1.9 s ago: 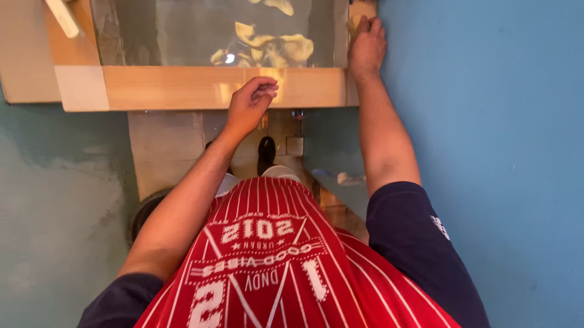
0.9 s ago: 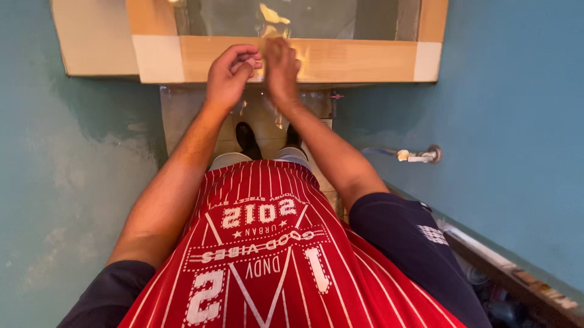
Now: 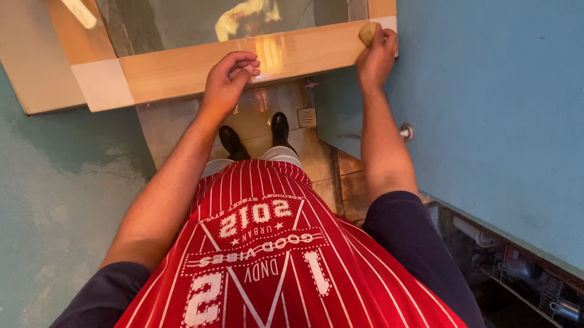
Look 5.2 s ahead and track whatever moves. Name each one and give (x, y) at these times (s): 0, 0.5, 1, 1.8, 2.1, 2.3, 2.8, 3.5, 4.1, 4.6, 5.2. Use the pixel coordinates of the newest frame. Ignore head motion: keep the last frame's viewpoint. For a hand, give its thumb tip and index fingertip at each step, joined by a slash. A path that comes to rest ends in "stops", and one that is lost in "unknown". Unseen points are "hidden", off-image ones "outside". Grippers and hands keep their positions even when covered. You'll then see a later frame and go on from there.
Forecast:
yellow sponge: (368, 34) (243, 46) (103, 78) (314, 68) (389, 58) (389, 53) (265, 40) (147, 64) (338, 53) (361, 37) (174, 43)
left hand: (249, 69)/(253, 58) (198, 79)/(199, 68) (117, 118)/(116, 104) (289, 79)/(292, 68) (320, 80)/(325, 69) (312, 80)/(316, 69) (212, 74)/(212, 62) (131, 83)/(130, 70) (291, 76)/(294, 64) (269, 78)/(270, 67) (136, 88)/(135, 76)
right hand: (372, 45)/(378, 23) (247, 66)/(236, 42) (124, 103)/(94, 80) (325, 77)/(315, 59) (392, 68)/(394, 49) (392, 66)/(400, 42) (274, 55)/(266, 31) (163, 77)/(141, 60) (347, 66)/(343, 42) (360, 52)/(368, 27) (188, 62)/(165, 34)

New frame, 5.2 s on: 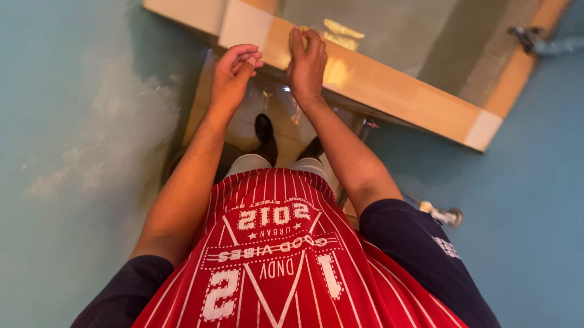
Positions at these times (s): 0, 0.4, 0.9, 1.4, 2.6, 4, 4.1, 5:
yellow sponge: (297, 37) (245, 17) (366, 86) (468, 132) (460, 117) (351, 104) (385, 114) (406, 102)
left hand: (252, 60)/(255, 50) (229, 63)/(232, 52) (332, 99)/(338, 88) (419, 127)/(424, 119) (395, 119)/(401, 110) (333, 121)/(337, 111) (356, 127)/(361, 117) (346, 129)/(348, 118)
right hand: (297, 58)/(296, 28) (247, 40)/(239, 12) (370, 99)/(373, 78) (466, 143)/(484, 128) (449, 127)/(471, 113) (357, 117)/(357, 99) (386, 128)/(390, 112) (398, 119)/(408, 98)

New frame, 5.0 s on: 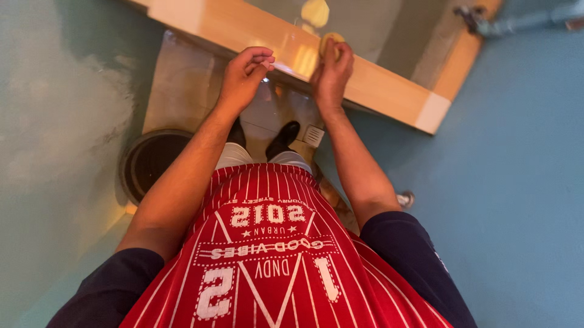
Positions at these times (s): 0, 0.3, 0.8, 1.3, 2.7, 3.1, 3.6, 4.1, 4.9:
yellow sponge: (330, 45) outside outside outside outside outside outside outside outside
left hand: (266, 64)/(269, 54) (195, 52)/(197, 40) (130, 29)/(132, 17) outside outside outside outside outside outside
right hand: (325, 65)/(331, 39) (239, 23)/outside outside (221, 14)/outside outside outside outside outside outside

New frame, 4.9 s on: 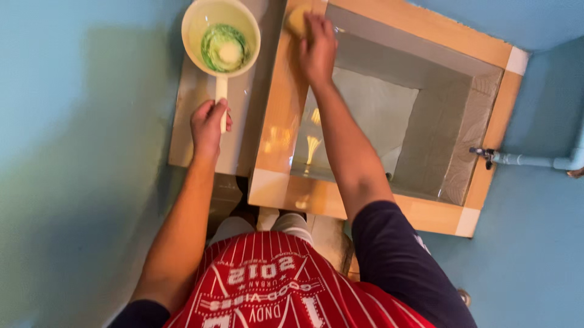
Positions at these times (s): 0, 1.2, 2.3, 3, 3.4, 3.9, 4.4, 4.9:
yellow sponge: (299, 23) (319, 102) (371, 65) outside (484, 48) (499, 98) (475, 102) (354, 145)
cream plastic water dipper with green scrubber inside: (222, 46) (301, 6) outside stops
left hand: (224, 101)/(226, 111) (290, 45)/(289, 58) (307, 84)/(311, 74) (357, 61)/(359, 54) (410, 89)/(415, 84) (438, 114)/(440, 111) (401, 109)/(405, 104) (334, 140)/(335, 118)
right hand: (307, 43)/(306, 17) (324, 106)/(330, 88) (383, 69)/(376, 56) outside (475, 62)/(483, 48) (485, 111)/(498, 104) (477, 111)/(482, 101) (378, 152)/(364, 130)

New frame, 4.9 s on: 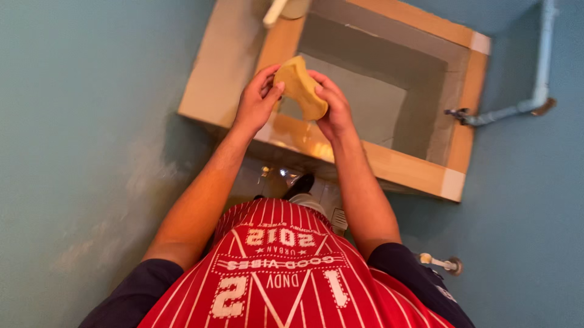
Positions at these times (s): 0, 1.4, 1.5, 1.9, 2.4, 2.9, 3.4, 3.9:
yellow sponge: (300, 88) (299, 136) (284, 129) (232, 125) (195, 143) (270, 165) (368, 193) (378, 169)
left hand: (281, 85)/(281, 68) (232, 177)/(235, 170) (228, 182)/(231, 175) (213, 185)/(215, 178) (200, 188)/(203, 179) (244, 191)/(247, 184) (300, 193)/(303, 185) (287, 191)/(291, 184)
right hand: (319, 88)/(307, 73) (301, 144)/(305, 132) (287, 138)/(289, 126) (239, 131)/(237, 122) (210, 141)/(198, 137) (276, 159)/(272, 162) (378, 188)/(369, 189) (379, 177)/(383, 166)

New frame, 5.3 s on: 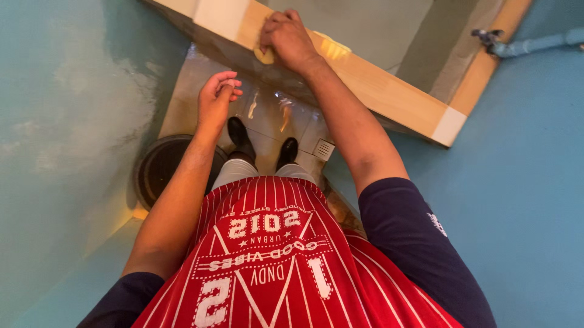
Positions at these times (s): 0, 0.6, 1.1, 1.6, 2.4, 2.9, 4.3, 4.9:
yellow sponge: (265, 54) (378, 104) (425, 108) (329, 46) (254, 53) (388, 110) (417, 97) (278, 35)
left hand: (230, 85)/(235, 75) (324, 108)/(329, 100) (333, 109)/(339, 102) (264, 83)/(269, 75) (228, 67)/(233, 57) (336, 112)/(342, 104) (357, 94)/(364, 89) (269, 62)/(274, 51)
right hand: (273, 49)/(266, 50) (386, 102)/(381, 104) (425, 120)/(433, 107) (327, 60)/(331, 49) (262, 50)/(257, 52) (400, 112)/(391, 110) (411, 111)/(423, 97) (280, 53)/(282, 38)

